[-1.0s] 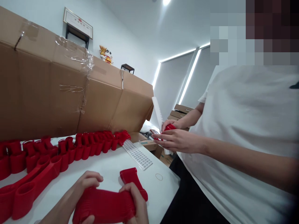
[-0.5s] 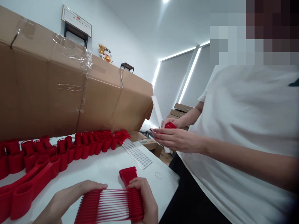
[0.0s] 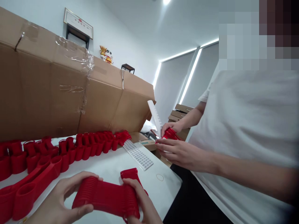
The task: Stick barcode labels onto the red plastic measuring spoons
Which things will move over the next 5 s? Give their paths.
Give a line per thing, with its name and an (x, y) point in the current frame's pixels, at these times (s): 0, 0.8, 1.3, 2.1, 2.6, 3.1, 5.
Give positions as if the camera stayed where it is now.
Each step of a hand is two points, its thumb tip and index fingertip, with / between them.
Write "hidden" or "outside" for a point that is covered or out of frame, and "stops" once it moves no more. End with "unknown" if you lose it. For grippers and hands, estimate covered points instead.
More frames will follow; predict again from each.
stack of red measuring spoons: (107, 197) (106, 194) (106, 211) (108, 204) (107, 202) (109, 202) (103, 203)
right hand: (127, 218)/(121, 182) (121, 194)/(119, 188) outside/(115, 215) (126, 211)/(121, 187) (123, 200)/(121, 193) (124, 202)/(123, 194) (120, 215)/(117, 196)

